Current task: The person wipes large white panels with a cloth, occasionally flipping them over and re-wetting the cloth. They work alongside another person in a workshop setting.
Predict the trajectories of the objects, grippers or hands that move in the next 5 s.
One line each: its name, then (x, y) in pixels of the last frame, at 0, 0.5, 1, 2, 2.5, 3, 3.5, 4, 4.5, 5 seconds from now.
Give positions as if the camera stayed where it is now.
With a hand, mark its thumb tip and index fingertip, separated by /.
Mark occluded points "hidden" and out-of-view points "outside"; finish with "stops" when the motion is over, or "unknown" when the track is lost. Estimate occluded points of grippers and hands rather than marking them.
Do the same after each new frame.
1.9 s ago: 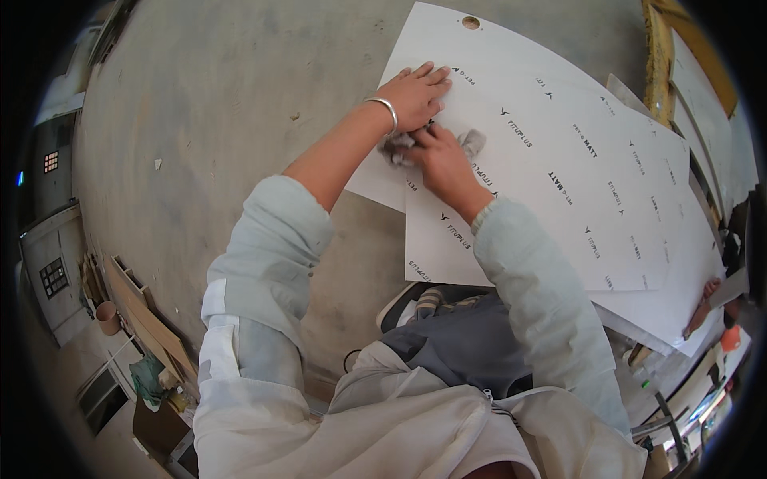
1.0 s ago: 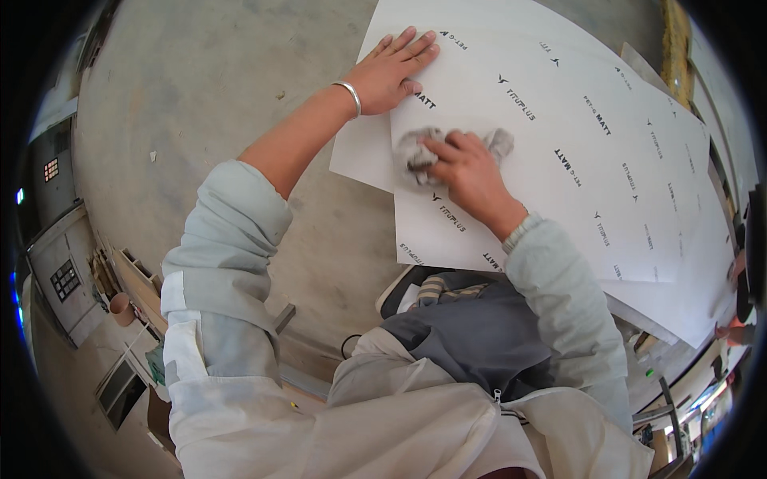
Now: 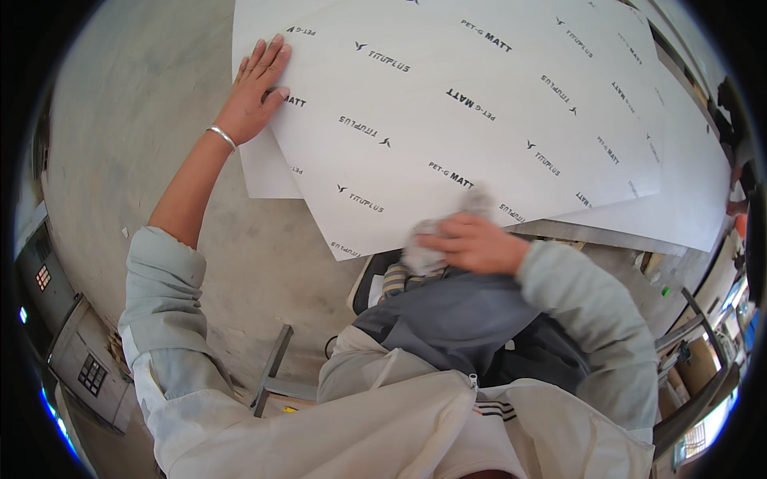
gray wiping cloth: (441, 237) (430, 238) (521, 217) (653, 186) (571, 80) (663, 131) (486, 155) (639, 77) (388, 147) (622, 177)
small white panel with printed film: (461, 108) (461, 108) (461, 108) (461, 108) (461, 108) (461, 108) (461, 108) (461, 73) (476, 71) (482, 77)
left hand: (280, 87)/(289, 46) (355, 73)/(362, 34) (478, 104)/(500, 68) (465, 106)/(490, 70) (465, 108)/(483, 69) (472, 102)/(494, 69) (435, 12)/outside (309, 217)/(293, 211) (310, 196)/(329, 191) (324, 203)/(338, 197)
right hand: (458, 260)/(453, 253) (453, 256)/(447, 249) (528, 228)/(534, 215) (639, 182)/(644, 170) (577, 82)/(574, 65) (645, 132)/(650, 120) (472, 177)/(461, 159) (626, 66)/(629, 58) (398, 166)/(382, 162) (601, 187)/(612, 170)

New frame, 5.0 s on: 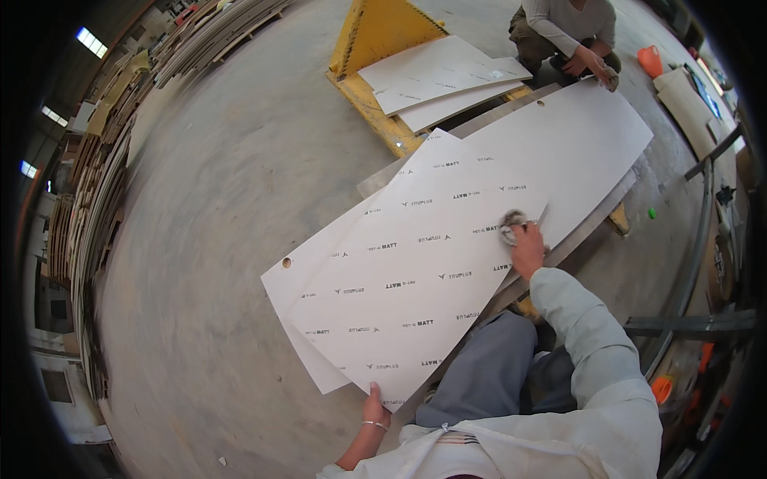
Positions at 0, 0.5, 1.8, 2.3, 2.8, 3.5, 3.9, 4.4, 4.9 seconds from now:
gray wiping cloth: (515, 228) (449, 214) (536, 296) (483, 283) (475, 317) (507, 271) (570, 304) (600, 306) (614, 304)
small white panel with printed film: (419, 257) (412, 276) (455, 269) (418, 201) (431, 176) (421, 114) (405, 105) (408, 102) (402, 106)
left hand: (372, 384)/(382, 380) (378, 398)/(387, 395) (375, 391)/(361, 371) (336, 281)/(337, 275) (348, 249)/(355, 244) (358, 188)/(353, 181) (354, 176)/(348, 168) (366, 180)/(352, 181) (388, 297)/(376, 275)
right hand: (512, 248)/(506, 232) (463, 226)/(451, 216) (521, 243)/(510, 246) (484, 246)/(473, 252) (465, 288)/(460, 298) (505, 244)/(495, 249) (572, 281)/(565, 284) (614, 275)/(598, 276) (638, 275)/(619, 272)

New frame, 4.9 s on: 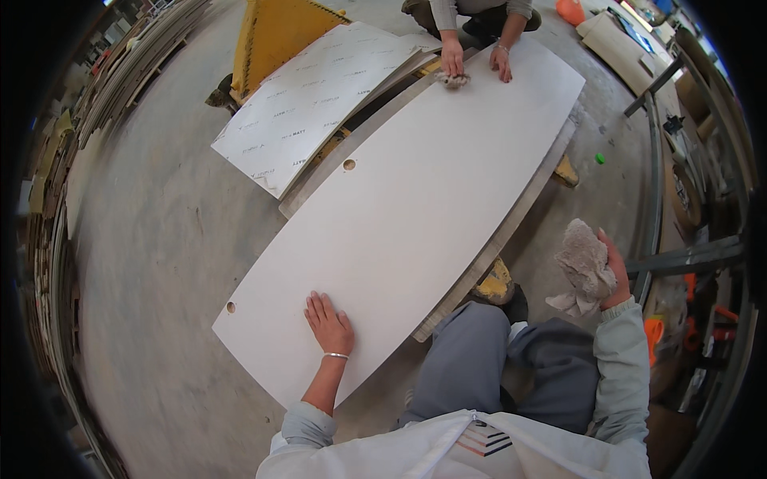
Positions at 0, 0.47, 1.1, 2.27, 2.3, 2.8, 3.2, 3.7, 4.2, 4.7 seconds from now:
gray wiping cloth: (584, 266) (575, 281) (522, 210) (479, 253) (467, 266) (366, 374) (401, 338) (284, 377) (237, 309) (236, 331)
left hand: (340, 313)/(321, 294) (349, 338)/(331, 316) (375, 349)/(365, 332) (389, 450)/(389, 426) (388, 454)/(387, 430) (446, 416)/(443, 394) (480, 430)/(468, 399) (479, 427)/(475, 414) (473, 415)/(476, 398) (452, 418)/(458, 401)
right hand: (604, 229)/(582, 231) (595, 273)/(582, 249) (522, 215)/(522, 197) (487, 260)/(473, 255) (480, 275)/(468, 273) (368, 397)/(363, 397) (410, 356)/(405, 356) (276, 400)/(271, 401) (238, 339)/(233, 341) (234, 352)/(234, 352)

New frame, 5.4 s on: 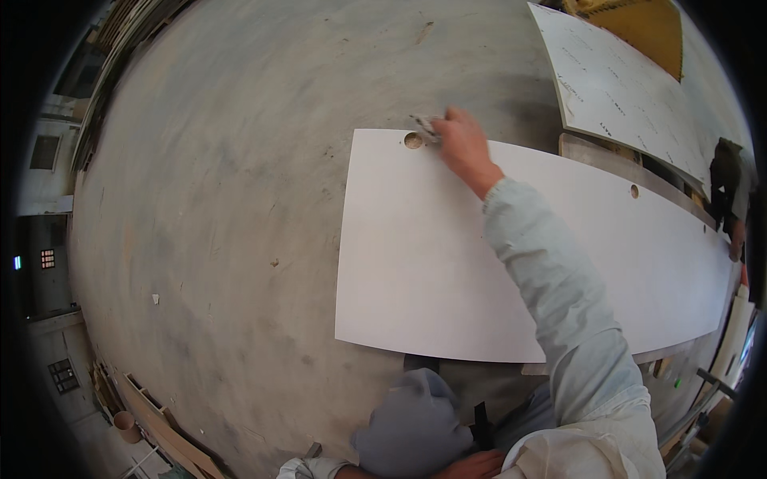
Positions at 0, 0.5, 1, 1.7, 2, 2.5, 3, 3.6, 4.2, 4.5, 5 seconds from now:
gray wiping cloth: (431, 128) (407, 131) (528, 150) (656, 197) (568, 176) (442, 188) (342, 145) (329, 306) (332, 255) (386, 291) (403, 271)
left hand: (496, 467)/(511, 454) (495, 473)/(511, 459) (470, 458)/(486, 444) (476, 451)/(493, 435) (494, 466)/(512, 447) outside/(537, 457) outside/(545, 453) outside/(560, 460) outside/(561, 470) outside/(557, 473) outside
right hand: (442, 135)/(436, 130) (403, 140)/(400, 137) (544, 165)/(536, 154) (656, 206)/(656, 192) (575, 191)/(570, 169) (446, 208)/(431, 190) (357, 152)/(349, 152) (342, 300)/(341, 300) (349, 257)/(343, 257) (414, 297)/(392, 291) (437, 289)/(416, 270)

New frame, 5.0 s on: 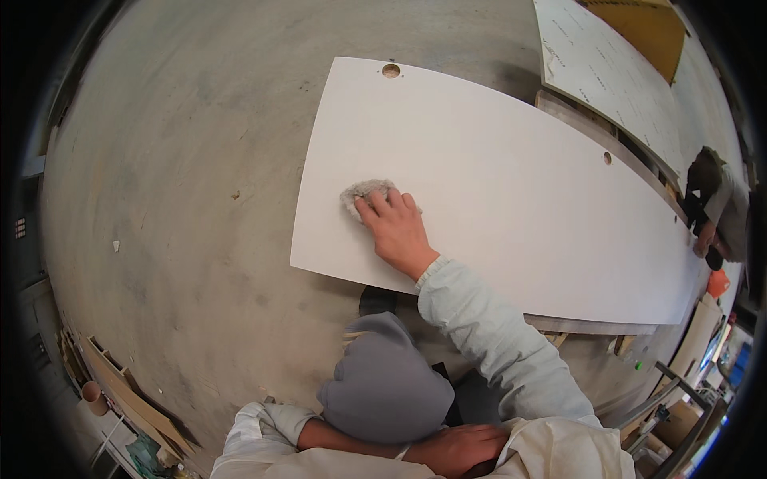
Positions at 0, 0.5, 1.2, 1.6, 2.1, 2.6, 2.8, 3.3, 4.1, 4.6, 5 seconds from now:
gray wiping cloth: (367, 196) (380, 187) (486, 124) (487, 216) (513, 298) (351, 278) (397, 318) (480, 334) (475, 338) (470, 330) (476, 338)
long white panel with hinge holes: (557, 216) (557, 216) (557, 216) (557, 216) (557, 216) (557, 216) (557, 216) (557, 216) (609, 283) (658, 300) (632, 214)
left hand: (489, 466)/(516, 443) (489, 455)/(506, 446) (480, 456)/(495, 442) (476, 451)/(498, 442) (431, 429)/(458, 426) (333, 356)/(342, 344) (331, 298)/(344, 275) (387, 264)/(398, 234) (357, 272)/(389, 246) (301, 182)/(308, 145) outside
right hand: (401, 219)/(381, 196) (391, 213)/(384, 197) (483, 148)/(483, 125) (492, 246)/(492, 222) (511, 318)/(512, 296) (336, 307)/(335, 303) (404, 328)/(396, 319) (479, 339)/(478, 324) (472, 337)/(468, 325) (474, 333)/(470, 316) (479, 347)/(476, 335)

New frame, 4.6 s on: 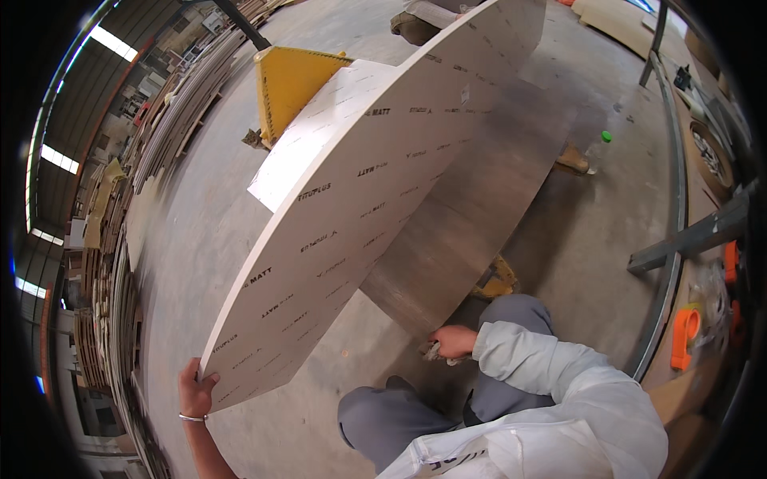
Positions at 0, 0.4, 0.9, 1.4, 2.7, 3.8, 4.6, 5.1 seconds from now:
gray wiping cloth: (439, 352) (440, 353) (424, 356) (390, 355) (445, 325) (476, 188) (429, 279) (410, 202)
long white panel with hinge holes: (378, 192) (370, 176) (373, 186) (402, 202) (405, 213) stops
left hand: (214, 378)/(206, 370) (185, 287)/(189, 307) (202, 271)/(208, 285) (242, 270)/(244, 288) (289, 299)/(288, 282) (398, 397)/(400, 369) (404, 404)/(409, 366) (398, 404)/(410, 369)
right hand: (439, 351)/(429, 346) (449, 355)/(440, 350) (438, 362)/(422, 350) (405, 364)/(390, 347) (445, 332)/(437, 319) (473, 206)/(461, 191) (451, 289)/(426, 284) (414, 220)/(401, 211)

